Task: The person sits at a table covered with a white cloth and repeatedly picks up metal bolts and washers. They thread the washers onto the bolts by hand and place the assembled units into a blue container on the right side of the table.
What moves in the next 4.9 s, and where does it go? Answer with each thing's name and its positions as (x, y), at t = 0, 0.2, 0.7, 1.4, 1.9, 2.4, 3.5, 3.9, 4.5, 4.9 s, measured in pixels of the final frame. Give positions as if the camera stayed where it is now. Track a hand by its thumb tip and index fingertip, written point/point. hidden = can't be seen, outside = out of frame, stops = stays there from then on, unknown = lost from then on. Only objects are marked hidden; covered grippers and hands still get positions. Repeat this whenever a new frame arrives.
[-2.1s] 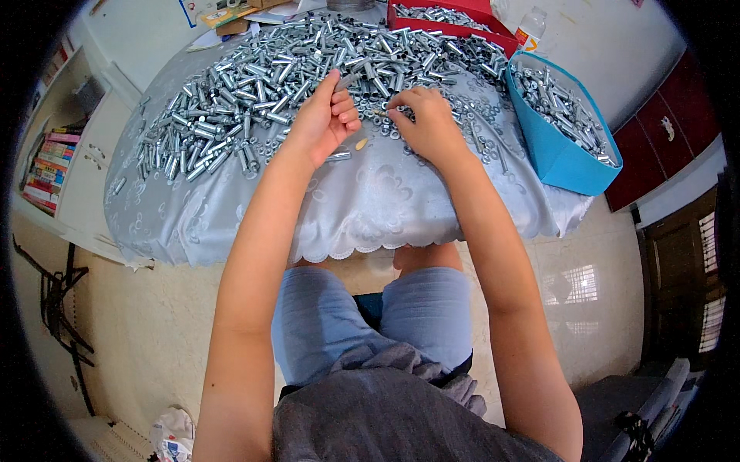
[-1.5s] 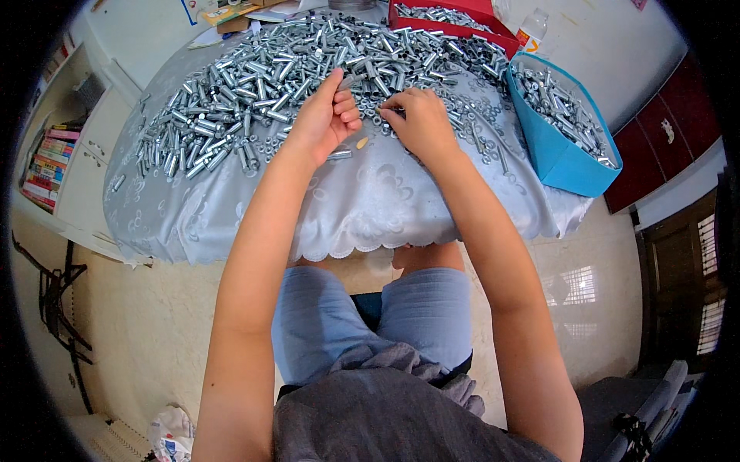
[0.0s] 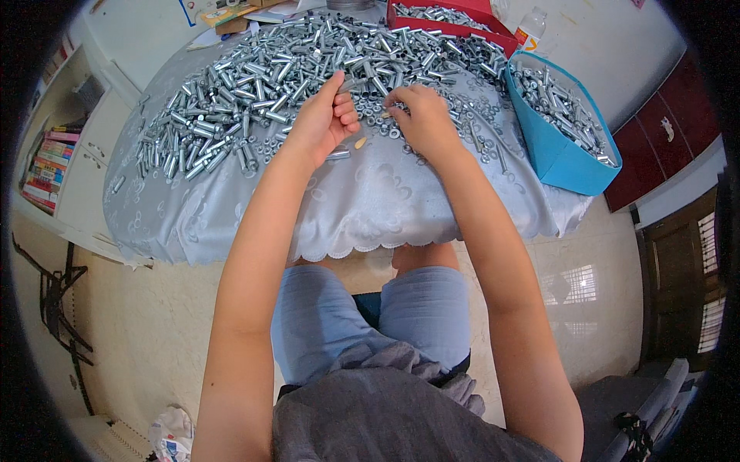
silver sleeved expansion bolt: (351, 84) (352, 83) (353, 83) (346, 81) (347, 81) (335, 79) (322, 83) (325, 82) (330, 83) (335, 84)
small metal washer: hidden hidden hidden hidden hidden hidden hidden hidden (390, 115) (376, 95)
left hand: (340, 70)/(334, 102) (341, 71)/(335, 102) (342, 72)/(335, 102) (334, 70)/(329, 101) (335, 69)/(331, 98) (324, 70)/(323, 97) (311, 70)/(310, 99) (313, 70)/(312, 100) (319, 72)/(318, 98) (324, 74)/(322, 100)
right hand: (392, 111)/(390, 106) (392, 115)/(389, 111) (388, 118)/(393, 112) (378, 127)/(378, 122) (364, 146)/(361, 139) (564, 76)/(606, 66) (385, 117)/(384, 107) (390, 119)/(387, 115) (392, 118)/(393, 111) (379, 102)/(382, 94)

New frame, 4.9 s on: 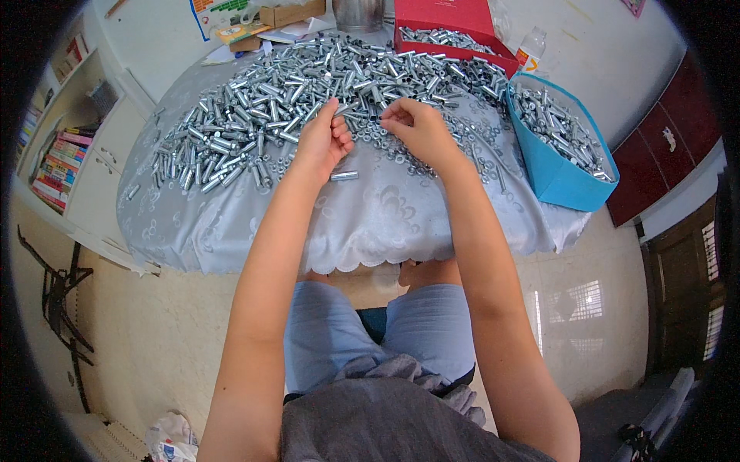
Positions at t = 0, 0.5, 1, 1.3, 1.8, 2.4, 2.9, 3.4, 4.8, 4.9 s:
silver sleeved expansion bolt: (345, 109) (360, 114) (357, 113) (356, 110) (349, 110) (360, 111) (363, 115) (364, 116) (356, 114) (355, 114)
small hex nut: hidden hidden hidden hidden (373, 137) (376, 107) (379, 110) (377, 111) (366, 112) (366, 111)
left hand: (335, 98)/(333, 124) (352, 101)/(341, 127) (351, 100)/(343, 126) (348, 99)/(342, 126) (340, 100)/(337, 123) (351, 98)/(344, 125) (356, 98)/(349, 125) (357, 98)/(348, 128) (346, 99)/(346, 128) (344, 100)/(346, 128)
right hand: (386, 126)/(389, 119) (379, 108)/(379, 104) (374, 111)/(377, 114) (378, 104)/(379, 108) (376, 140)/(378, 132) (379, 105)/(378, 105) (385, 106)/(377, 109) (384, 109)/(376, 110) (367, 113)/(374, 120) (368, 111)/(373, 120)

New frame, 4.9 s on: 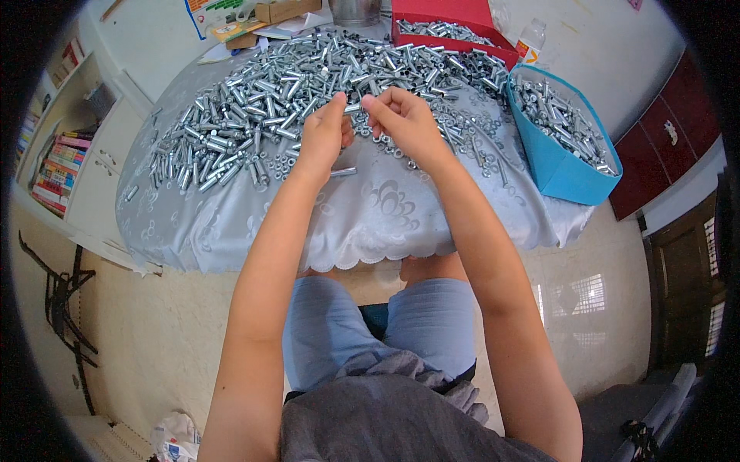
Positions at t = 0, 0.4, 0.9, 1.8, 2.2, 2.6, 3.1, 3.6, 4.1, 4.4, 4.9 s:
right hand: (365, 104)/(371, 113) (362, 116)/(364, 111) (362, 114)/(368, 120) (368, 114)/(368, 105) (367, 124)/(368, 113) (368, 126)/(368, 104) (368, 122)/(371, 111) (368, 121)/(371, 111) (370, 120)/(373, 109) (373, 114)/(377, 107) (368, 117)/(373, 120)

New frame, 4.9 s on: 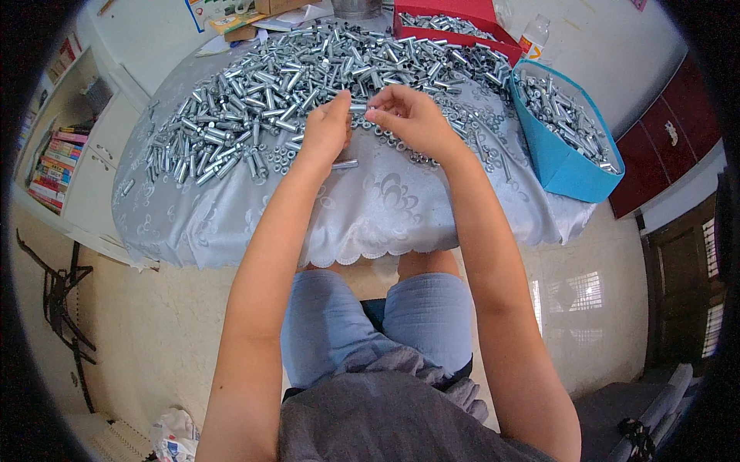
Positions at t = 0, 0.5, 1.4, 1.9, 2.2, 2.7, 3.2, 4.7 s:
silver sleeved expansion bolt: (357, 106) (355, 106) (354, 105) (371, 107) (376, 110) (372, 105) (389, 202) hidden
small hex nut: (371, 107) (367, 106) hidden hidden hidden (389, 103) hidden hidden
left hand: (346, 92)/(349, 120) (344, 92)/(349, 121) (347, 90)/(344, 121) (359, 93)/(355, 126) (371, 105)/(359, 118) (380, 108)/(367, 107) (385, 207)/(388, 202) (384, 143)/(365, 147)
right hand: (370, 109)/(375, 112) (369, 105)/(374, 119) (367, 105)/(376, 123) (377, 89)/(401, 119) (381, 96)/(407, 122) (388, 88)/(414, 114) (427, 66)/(435, 89) (447, 65)/(453, 82)

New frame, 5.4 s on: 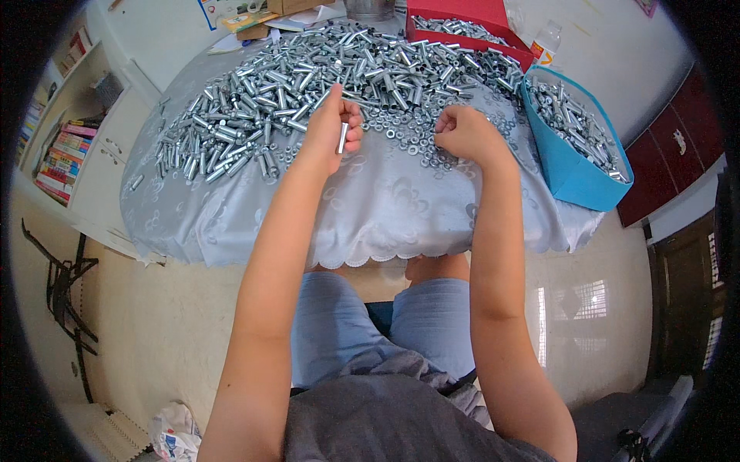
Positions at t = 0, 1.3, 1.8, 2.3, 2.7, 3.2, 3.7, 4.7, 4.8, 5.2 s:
silver metal sleeve: (342, 137) (352, 91) (370, 106) (349, 98) (367, 111) (377, 116) (368, 97) (363, 98) (353, 94) (353, 93)
thin threaded bolt: hidden (386, 118) (381, 118) (391, 100) (396, 101) (393, 108) (379, 94) (376, 99) (363, 95) (368, 99)
left hand: (340, 84)/(355, 112) (354, 82)/(345, 68) (371, 94)/(370, 78) (373, 97)/(348, 77) (388, 115)/(373, 89) (389, 120)/(379, 94) (384, 103)/(375, 85) (351, 81)/(354, 115) (342, 78)/(347, 109) (342, 81)/(347, 109)
right hand: (443, 136)/(444, 132) (382, 124)/(378, 118) (380, 130)/(376, 123) (396, 112)/(395, 103) (405, 106)/(402, 96) (401, 113)/(391, 83) (391, 129)/(386, 89) (391, 100)/(392, 121) (399, 99)/(402, 112) (415, 149)/(406, 131)

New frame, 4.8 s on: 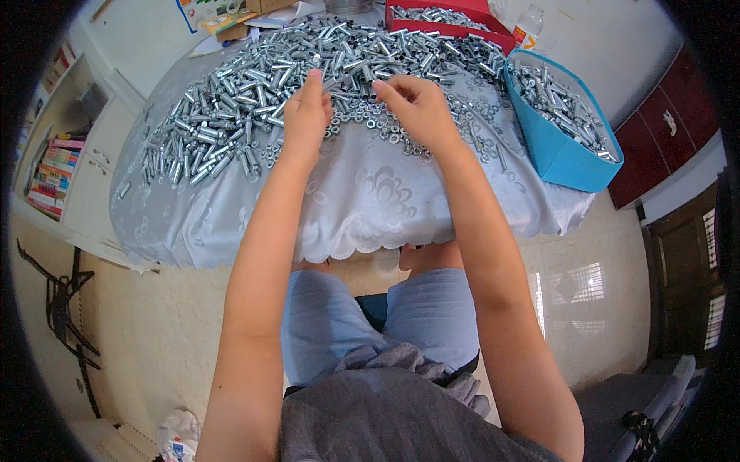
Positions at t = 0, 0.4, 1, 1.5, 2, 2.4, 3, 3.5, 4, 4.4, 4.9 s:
silver metal sleeve: (332, 87) (332, 86) (335, 89) (352, 100) (352, 97) (354, 97) (342, 89) (343, 90) (349, 96) stops
thin threaded bolt: (341, 87) (347, 90) (355, 95) (361, 99) (363, 96) (361, 96) hidden hidden (358, 94) stops
small metal washer: hidden hidden (391, 111) (372, 98) (371, 93) (363, 95) hidden hidden hidden hidden hidden
small hex nut: hidden hidden hidden hidden hidden hidden hidden (364, 127) (366, 88) (371, 88) (362, 93)
left hand: (319, 70)/(326, 102) (319, 74)/(326, 102) (324, 76)/(332, 102) (344, 85)/(342, 115) (344, 81)/(344, 114) (347, 81)/(340, 113) (333, 74)/(333, 105) (333, 76)/(334, 104) (339, 82)/(342, 108) stops
right hand: (377, 88)/(382, 101) (398, 138)/(387, 121) (393, 118)/(397, 112) (374, 97)/(375, 96) (373, 95)/(374, 102) (373, 98)/(376, 101) (379, 131)/(388, 125) (369, 130)/(372, 123) (370, 93)/(369, 89) (373, 88)/(375, 88) (368, 95)/(371, 97)

